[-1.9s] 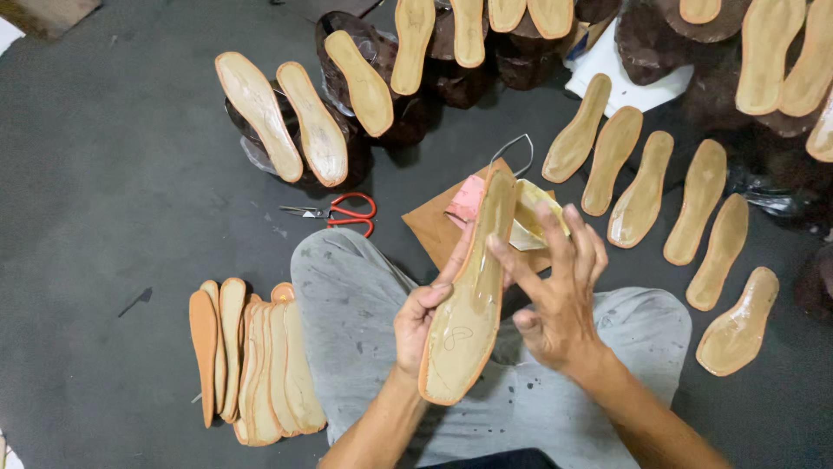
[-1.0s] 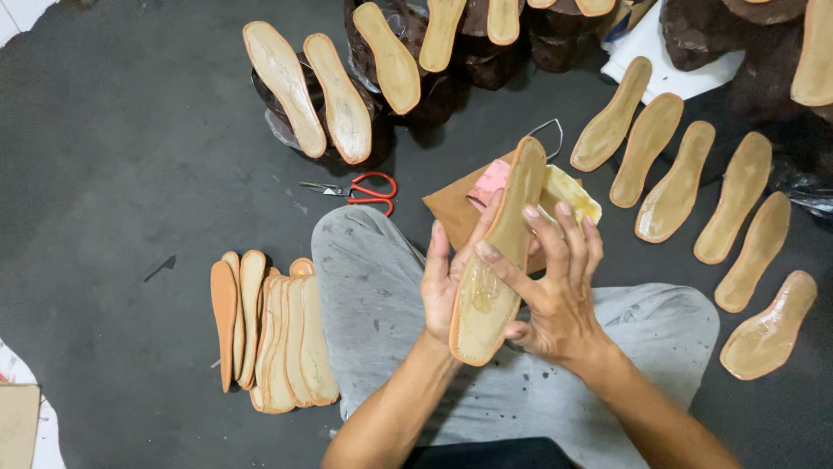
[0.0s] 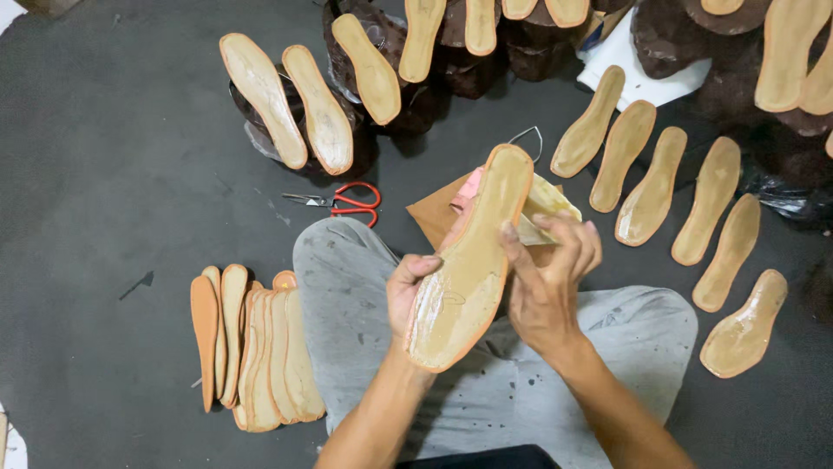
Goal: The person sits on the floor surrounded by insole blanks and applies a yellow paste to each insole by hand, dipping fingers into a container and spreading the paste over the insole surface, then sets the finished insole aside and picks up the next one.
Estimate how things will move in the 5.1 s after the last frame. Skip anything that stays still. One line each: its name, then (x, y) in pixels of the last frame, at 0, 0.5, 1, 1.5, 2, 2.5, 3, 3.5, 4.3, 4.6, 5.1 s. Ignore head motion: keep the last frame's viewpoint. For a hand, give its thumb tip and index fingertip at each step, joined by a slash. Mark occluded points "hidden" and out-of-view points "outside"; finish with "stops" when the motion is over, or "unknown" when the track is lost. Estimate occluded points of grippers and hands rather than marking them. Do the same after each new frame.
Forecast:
tan insole with orange edge: (471, 261) (462, 237) (423, 229) (459, 248) (521, 302) (772, 370) (798, 437) hidden hidden (776, 413) (776, 413)
tan insole with orange back: (204, 337) (204, 337) (204, 337) (204, 337) (204, 337) (204, 337) (204, 337) (200, 337) (167, 308) (253, 284) (428, 276)
left hand: (422, 263)/(472, 198) (418, 245)/(462, 175) (407, 234)/(418, 174) (433, 242)/(465, 182) (527, 283)/(555, 230) (479, 265)/(482, 232) (317, 256)/(305, 219) (228, 335)/(217, 318) (203, 315)/(144, 309) (217, 301)/(233, 277) (388, 285)/(423, 237)
right hand: (525, 265)/(500, 230) (512, 268)/(481, 245) (491, 332)/(431, 315) (511, 261)/(474, 237) (604, 277)/(595, 251) (818, 397)/outside (799, 382)/outside (628, 228)/(678, 201) (613, 231)/(656, 197) (542, 227)/(541, 206) (567, 225)/(566, 229)

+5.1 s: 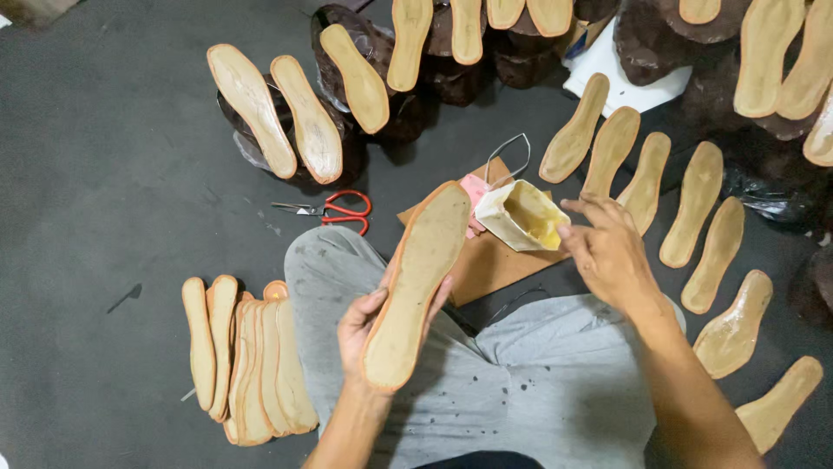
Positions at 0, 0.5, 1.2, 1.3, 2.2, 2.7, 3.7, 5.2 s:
tan insole with orange back: (416, 284) (488, 247) (500, 255) (498, 261) (449, 306) (464, 342) (430, 296) (494, 275)
left hand: (378, 293)/(412, 245) (431, 239)/(482, 202) (455, 255)/(497, 213) (463, 265)/(500, 219) (423, 262)/(446, 215) (451, 302)/(478, 231) (395, 245)/(439, 218) (417, 250)/(500, 223)
right hand: (555, 230)/(554, 234) (479, 386)/(473, 284) (481, 380)/(450, 322) (473, 383)/(444, 330) (508, 277)/(489, 220) (525, 243)/(489, 201) (507, 292)/(479, 269) (485, 370)/(459, 294)

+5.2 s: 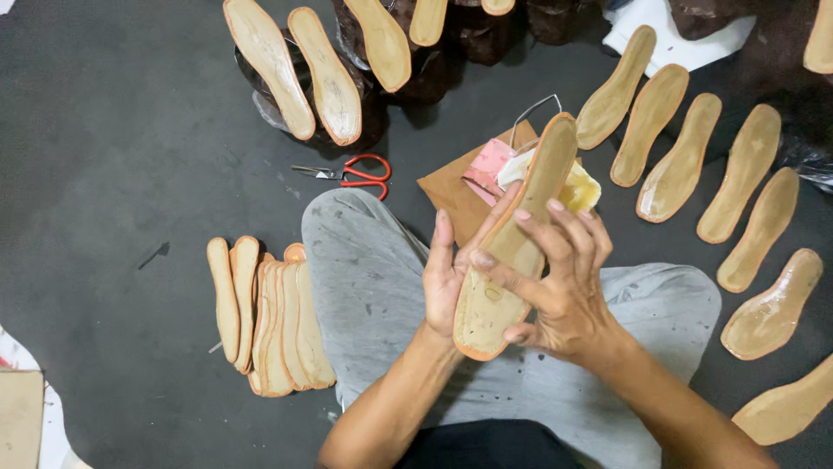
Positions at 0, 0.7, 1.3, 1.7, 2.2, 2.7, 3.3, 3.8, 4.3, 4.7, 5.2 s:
tan insole with orange back: (515, 241) (489, 253) (436, 229) (474, 230) (480, 215) (468, 190) (444, 185) (459, 206) (465, 208) (522, 233) (664, 330)
left hand: (436, 214)/(524, 187) (462, 234)/(499, 200) (388, 238)/(447, 189) (415, 252)/(478, 219) (416, 252)/(478, 193) (417, 223)/(462, 144) (416, 211)/(420, 141) (421, 229)/(463, 155) (414, 217)/(462, 164) (478, 228)/(510, 202) (479, 234)/(493, 208)
right hand: (501, 337)/(478, 260) (488, 358)/(462, 311) (562, 190)/(567, 190) (545, 245)/(533, 210) (538, 235)/(504, 205) (531, 262)/(486, 225) (507, 282)/(463, 255) (508, 257)/(458, 242) (537, 249)/(592, 193) (566, 257)/(608, 212) (707, 344)/(741, 307)

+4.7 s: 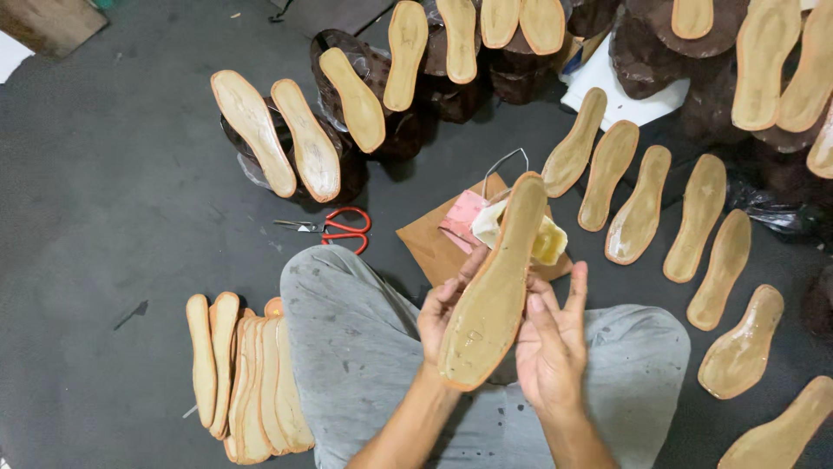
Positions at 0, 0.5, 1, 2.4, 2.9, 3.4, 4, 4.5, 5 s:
tan insole with orange back: (493, 284) (622, 373) outside hidden hidden hidden hidden hidden outside
tan insole with orange edge: (202, 360) (202, 360) (202, 360) (202, 360) (202, 360) (214, 356) (333, 259) (417, 309) (470, 282)
left hand: (451, 281)/(481, 254) (453, 286)/(467, 259) (432, 281)/(446, 260) (270, 305)/(260, 272) (177, 411)/(159, 394) (213, 344)/(199, 341) (300, 266)/(321, 221) (386, 299)/(416, 264) (432, 262)/(472, 230)
right hand: (537, 306)/(573, 260) (680, 386)/(709, 347) outside (516, 220)/(544, 172) unknown

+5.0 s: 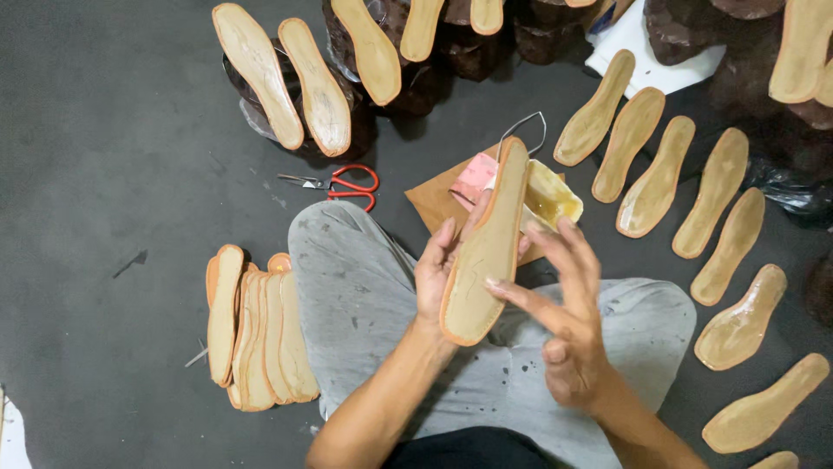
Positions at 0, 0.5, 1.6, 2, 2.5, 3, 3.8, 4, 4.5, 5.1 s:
tan insole with orange edge: (485, 245) (500, 247) (461, 246) (462, 305) (482, 319) (471, 301) (433, 291) (469, 276) (489, 262) (496, 254)
left hand: (448, 223)/(491, 192) (446, 215)/(514, 197) (386, 223)/(425, 177) (409, 233)/(457, 197) (446, 260)/(485, 215) (399, 236)/(483, 206) (402, 264)/(433, 244) (424, 248)/(472, 220) (421, 223)/(498, 193) (443, 233)/(496, 200)
right hand: (564, 338)/(496, 281) (503, 326)/(483, 253) (497, 315)/(558, 208) (530, 249)/(510, 199) (525, 242)/(497, 195) (502, 275)/(451, 261) (552, 207)/(562, 207) (575, 265)/(541, 257) (499, 376)/(482, 283) (478, 391)/(454, 315)

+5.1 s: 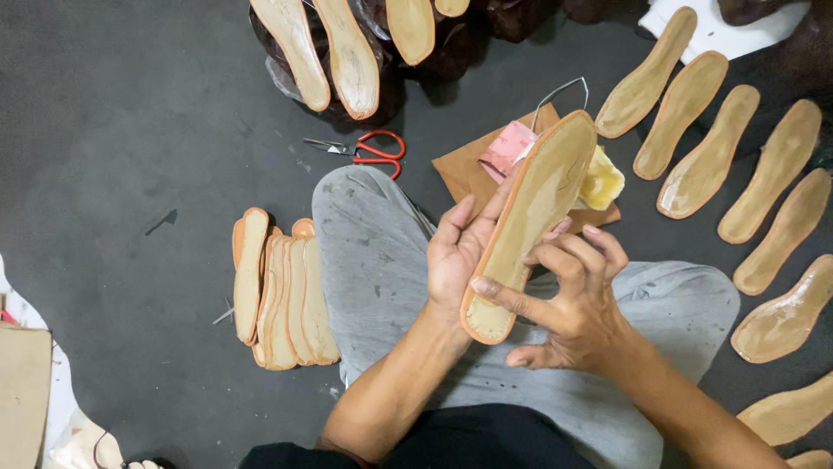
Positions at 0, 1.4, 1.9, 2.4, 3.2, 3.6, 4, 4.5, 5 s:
tan insole with orange edge: (528, 227) (492, 297) (494, 302) (483, 266) (473, 254) (495, 251) (600, 261) (824, 426) outside
left hand: (473, 202)/(533, 169) (483, 252)/(505, 178) (489, 258)/(523, 186) (424, 197)/(500, 163) (455, 222)/(480, 154) (481, 224)/(487, 149) (490, 224)/(502, 189) (440, 191)/(454, 174) (439, 187)/(456, 156)
right hand: (501, 366)/(480, 288) (578, 235)/(547, 175) (568, 223)/(529, 179) (528, 268)/(480, 245) (534, 279)/(475, 251) (528, 261)/(546, 204) (642, 279)/(672, 241) outside outside

